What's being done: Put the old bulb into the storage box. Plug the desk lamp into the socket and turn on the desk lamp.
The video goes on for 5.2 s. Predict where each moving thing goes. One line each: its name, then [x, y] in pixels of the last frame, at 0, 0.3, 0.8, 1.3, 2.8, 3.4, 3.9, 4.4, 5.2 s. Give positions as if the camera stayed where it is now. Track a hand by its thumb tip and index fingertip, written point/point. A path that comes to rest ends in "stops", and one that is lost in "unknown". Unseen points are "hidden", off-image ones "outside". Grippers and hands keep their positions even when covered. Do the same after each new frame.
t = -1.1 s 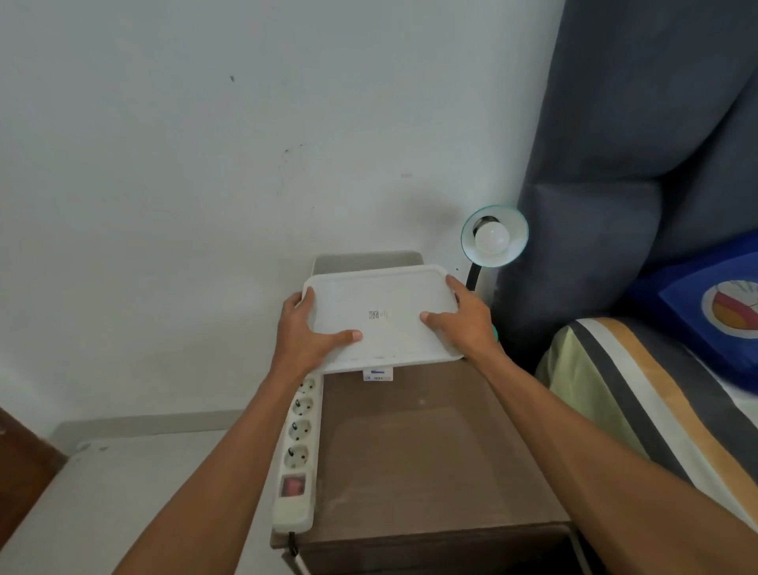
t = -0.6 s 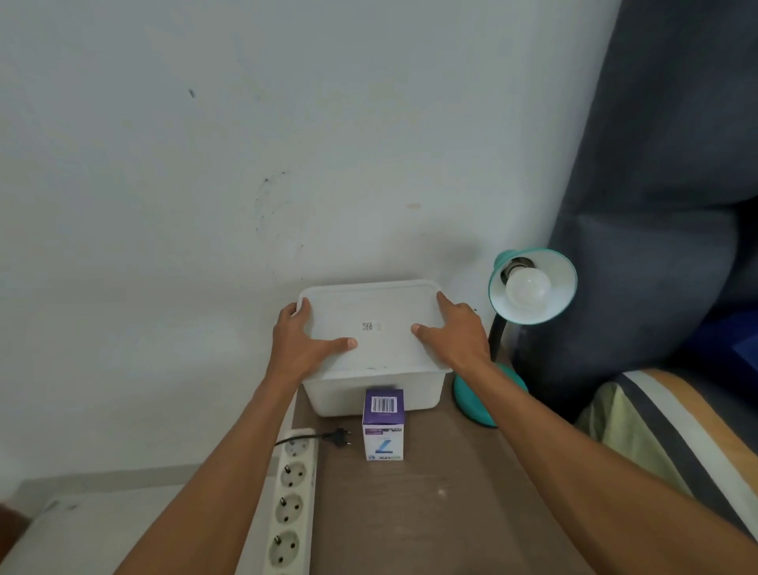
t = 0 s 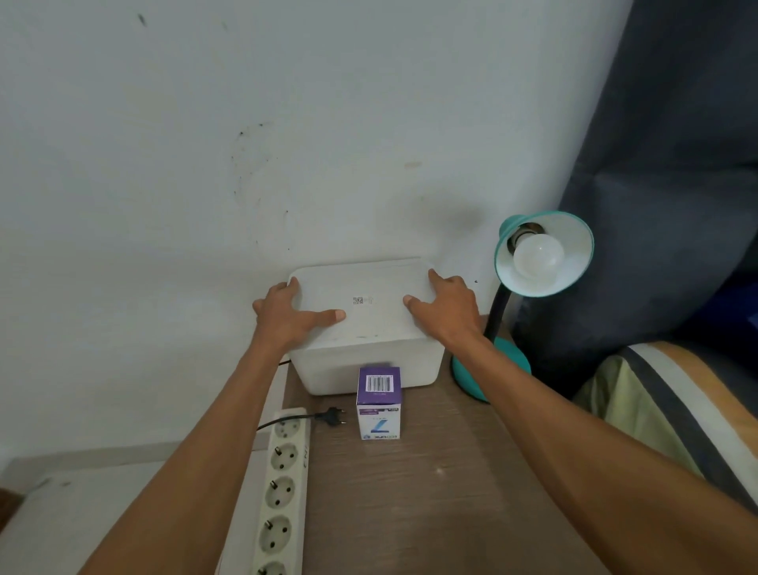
black lamp plug with cord: [332, 416] [332, 416] [332, 416] [332, 416] [325, 424] [292, 426] [284, 448] stops
left hand: [343, 312]/[291, 282] [340, 314]/[291, 282] [344, 309]/[293, 279] [303, 360]/[257, 323] outside/[257, 489] stops
right hand: [407, 292]/[434, 267] [405, 293]/[433, 267] [406, 292]/[436, 271] [401, 300]/[418, 274] [327, 440]/[316, 414] [281, 426]/[288, 420] [278, 448]/[284, 440] [278, 448]/[283, 440] [277, 458]/[281, 467]

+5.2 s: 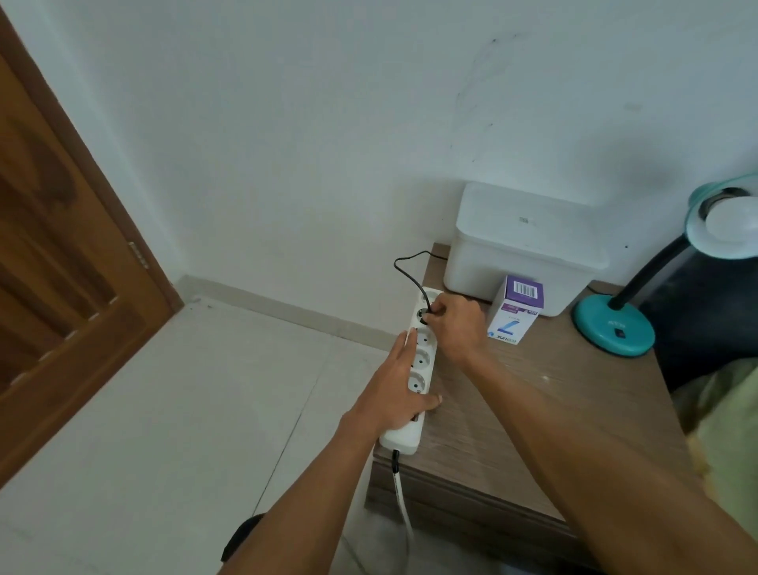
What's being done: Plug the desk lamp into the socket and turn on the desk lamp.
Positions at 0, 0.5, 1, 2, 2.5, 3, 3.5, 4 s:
left hand: [442, 397]/[409, 327] [469, 388]/[448, 325] [608, 411]/[582, 350] [617, 390]/[604, 324] [624, 388]/[604, 324] [625, 388]/[603, 325] [620, 389]/[602, 324] [618, 394]/[603, 323]
right hand: [427, 313]/[429, 320] [522, 338]/[521, 325] [647, 386]/[667, 361] [620, 363]/[625, 335] stops

